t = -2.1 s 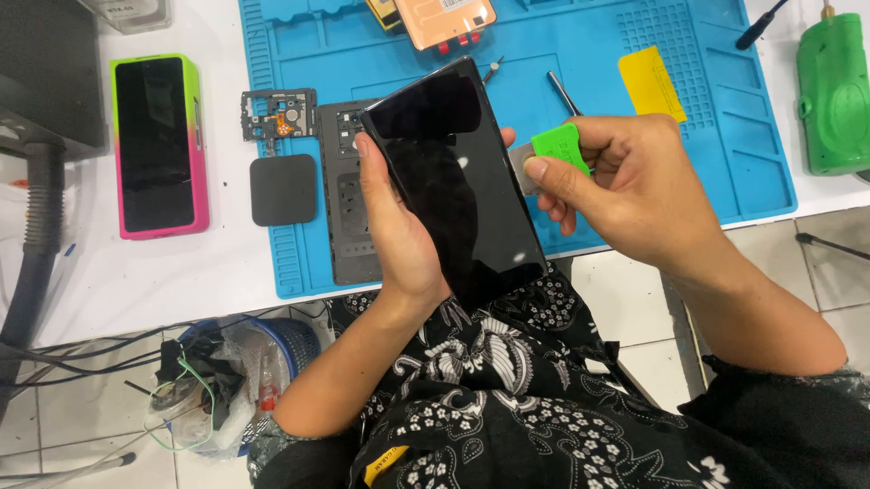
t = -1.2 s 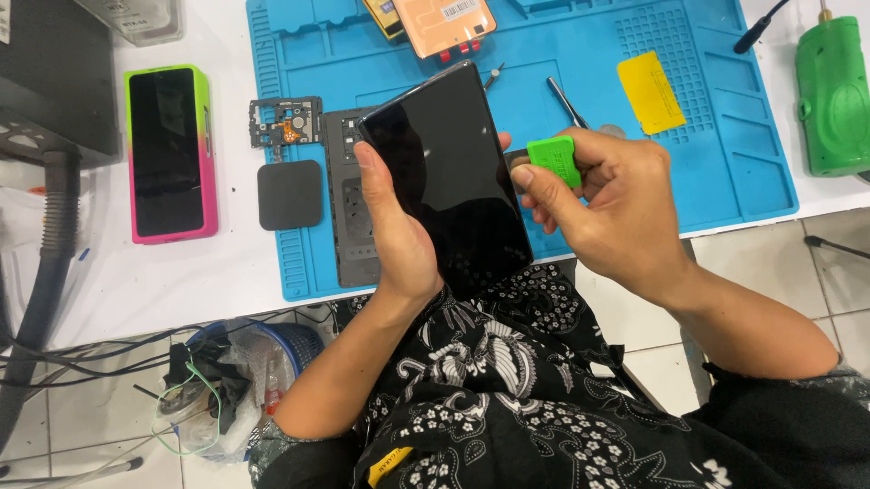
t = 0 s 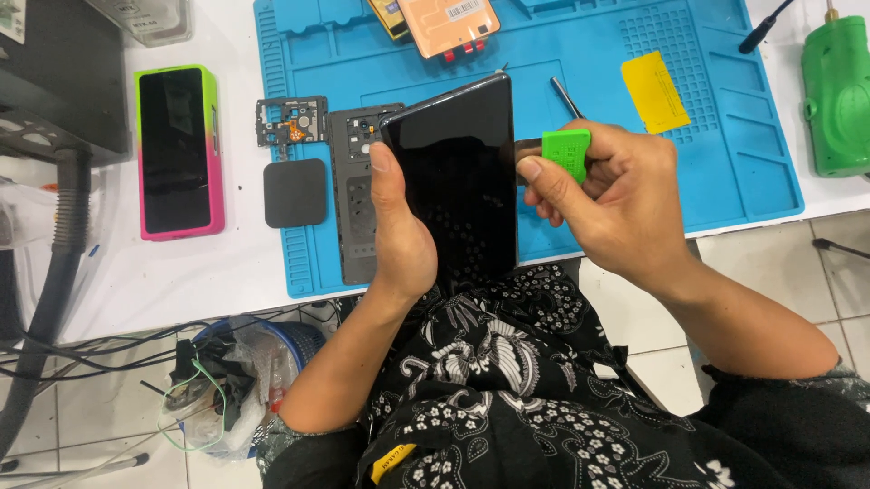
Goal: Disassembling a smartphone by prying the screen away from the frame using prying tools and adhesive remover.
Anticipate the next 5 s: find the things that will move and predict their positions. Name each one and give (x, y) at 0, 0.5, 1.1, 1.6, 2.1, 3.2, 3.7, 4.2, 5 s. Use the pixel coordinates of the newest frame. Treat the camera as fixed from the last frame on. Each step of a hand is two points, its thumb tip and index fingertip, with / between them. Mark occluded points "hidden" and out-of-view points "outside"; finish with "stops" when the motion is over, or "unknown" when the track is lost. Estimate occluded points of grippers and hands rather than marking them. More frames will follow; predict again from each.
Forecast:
black smartphone: (453, 181) (465, 172) (470, 174) (474, 175) (471, 174) (475, 178) (472, 176) stops
green-handled metal pry blade: (559, 153) (574, 155) (577, 165) (571, 174) (567, 180) (598, 118) (588, 139) (574, 170) (576, 136)
left hand: (374, 165)/(376, 141) (493, 165)/(493, 146) (485, 169)/(446, 88) (461, 123)/(475, 104) (458, 110)/(475, 95) (465, 119)/(485, 105) (461, 116)/(481, 102) (460, 114)/(481, 100) (450, 112)/(471, 96)
right hand: (522, 163)/(538, 191) (536, 159)/(541, 162) (542, 163)/(547, 165) (534, 169)/(541, 180) (531, 180)/(547, 187) (550, 116)/(560, 146) (540, 139)/(546, 151) (530, 173)/(535, 174) (555, 144)/(554, 132)

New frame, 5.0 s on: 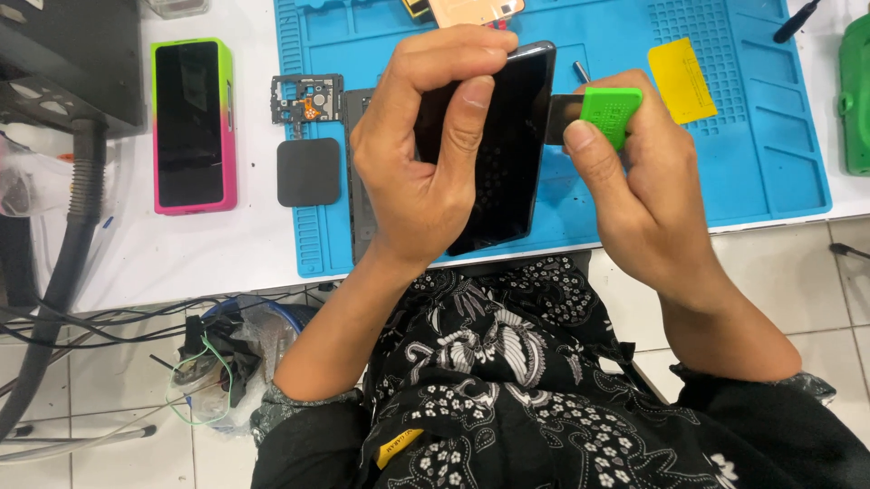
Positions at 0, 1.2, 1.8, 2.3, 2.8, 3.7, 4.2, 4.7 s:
black smartphone: (487, 151) (479, 148) (488, 151) (489, 151) (488, 154) (484, 149) (484, 137) (478, 125)
green-handled metal pry blade: (600, 117) (584, 143) (596, 122) (595, 115) (603, 103) (589, 144) (617, 179) (569, 194)
left hand: (473, 80)/(496, 65) (469, 77)/(491, 57) (475, 76)/(497, 63) (478, 78)/(500, 65) (476, 79)/(498, 66) (473, 83)/(494, 66) (451, 68)/(465, 56) (435, 62)/(441, 52)
right hand: (578, 124)/(576, 112) (545, 148)/(577, 175) (556, 123)/(584, 160) (553, 125)/(574, 153) (559, 105)/(564, 130) (544, 146)/(551, 160) (588, 188)/(596, 178) (546, 187)/(551, 191)

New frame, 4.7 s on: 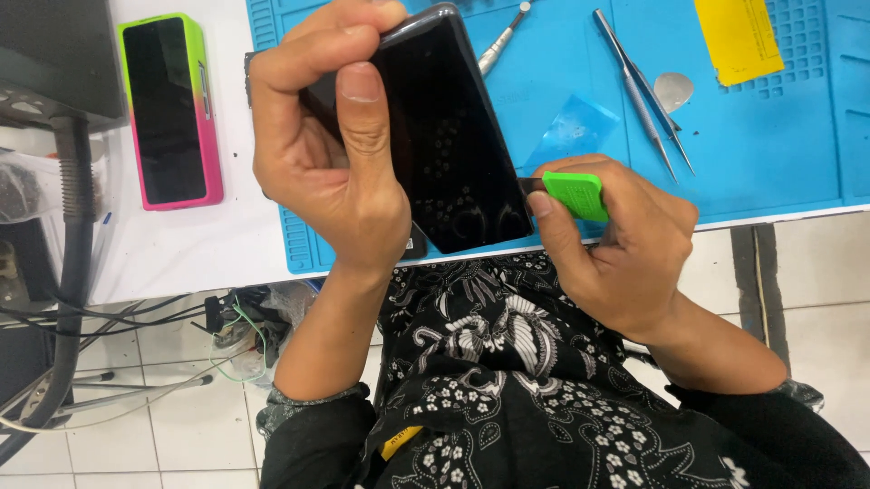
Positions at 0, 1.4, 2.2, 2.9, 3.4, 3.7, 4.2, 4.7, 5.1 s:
black smartphone: (421, 140) (433, 144) (436, 142) (436, 148) stops
green-handled metal pry blade: (568, 193) (569, 169) (581, 137) (583, 129) (588, 87) (591, 59) (603, 54) (598, 71) (601, 70)
left hand: (352, 65)/(364, 47) (390, 57)/(410, 36) (398, 60)/(418, 38) (398, 67)/(418, 44) (399, 68)/(420, 47) (395, 67)/(418, 52) (404, 72)/(422, 48) stops
right hand: (540, 186)/(548, 189) (535, 160)/(548, 170) (537, 135)/(545, 145) (538, 120)/(548, 142) (535, 77)/(561, 100) (532, 48)/(552, 69) (540, 50)/(561, 54) (538, 73)/(569, 62) (535, 73)/(574, 86)

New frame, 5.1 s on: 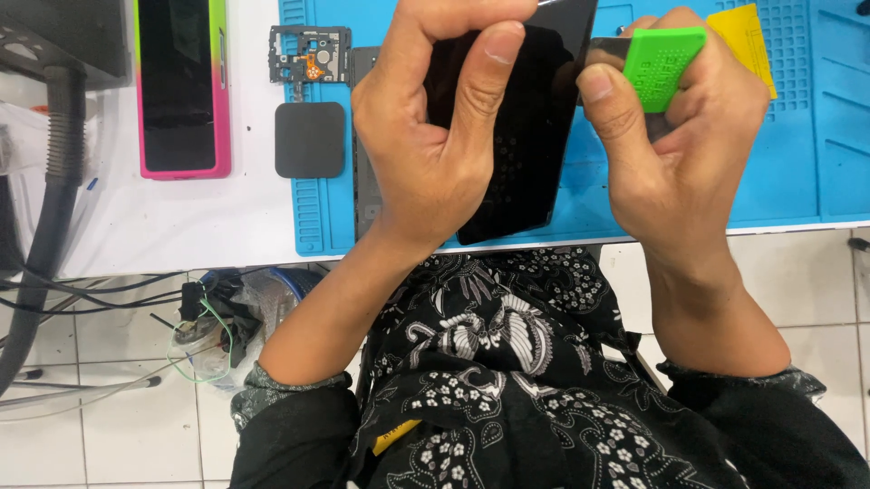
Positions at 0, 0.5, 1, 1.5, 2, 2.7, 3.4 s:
green-handled metal pry blade: (652, 65) (652, 79) (648, 83) (642, 90) (637, 97) (628, 114) (626, 121)
right hand: (591, 62)/(622, 80) (590, 75)/(610, 100) (587, 80)/(602, 102) (584, 90)/(611, 108) (581, 98)/(602, 122) (576, 115)/(596, 131) (575, 124)/(597, 141)

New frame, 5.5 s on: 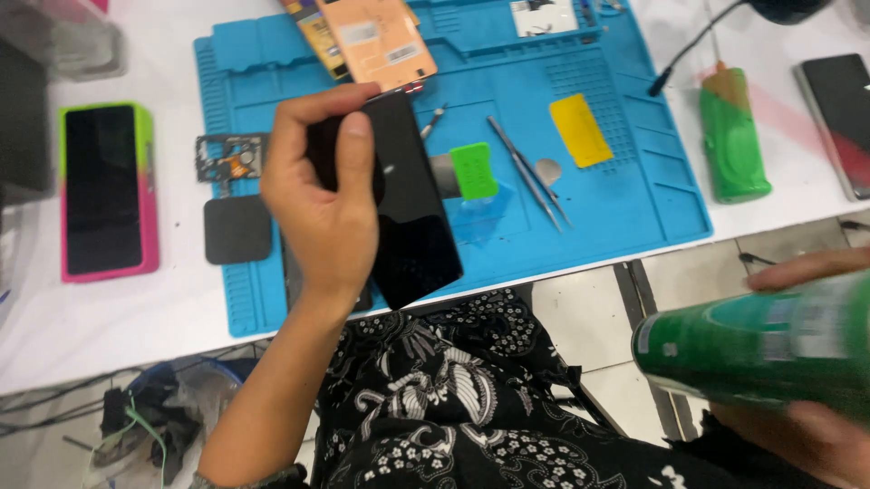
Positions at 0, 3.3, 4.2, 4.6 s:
black smartphone: (386, 197) (410, 245) (375, 221) (368, 211)
green-handled metal pry blade: (465, 173) (471, 193) (497, 174) (482, 168)
left hand: (348, 116)/(360, 105) (304, 147)/(325, 132) (272, 162)/(308, 129) (270, 136)/(352, 105)
right hand: (754, 399)/(771, 291) (652, 368)/(613, 268) (476, 191)/(490, 220) (454, 183)/(461, 192)

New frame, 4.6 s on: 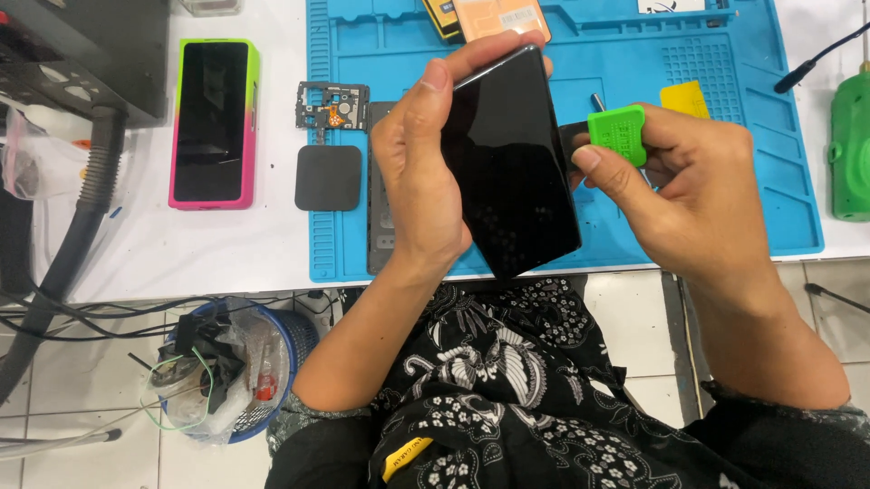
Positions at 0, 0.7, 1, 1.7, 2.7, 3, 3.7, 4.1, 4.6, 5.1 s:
black smartphone: (508, 163) (516, 155) (523, 151) (523, 150) (535, 150) stops
green-handled metal pry blade: (609, 139) (608, 138) (612, 147) (613, 147) (635, 112) (624, 128) (621, 155) (619, 155) (610, 149) (616, 152)
left hand: (436, 72)/(514, 50) (487, 60)/(554, 51) (495, 61)/(558, 54) (500, 58)/(564, 54) (526, 59)/(578, 56) (518, 60)/(572, 55) (521, 66)/(566, 56) (521, 60)/(579, 58) (514, 57)/(566, 50) (512, 61)/(564, 55)
right hand: (576, 151)/(578, 162) (573, 148)/(583, 162) (572, 152)/(605, 181) (572, 157)/(618, 186) (598, 104)/(622, 138) (583, 126)/(601, 143) (578, 157)/(598, 180) (576, 155)/(590, 171) (572, 145)/(589, 160) (579, 149)/(600, 173)

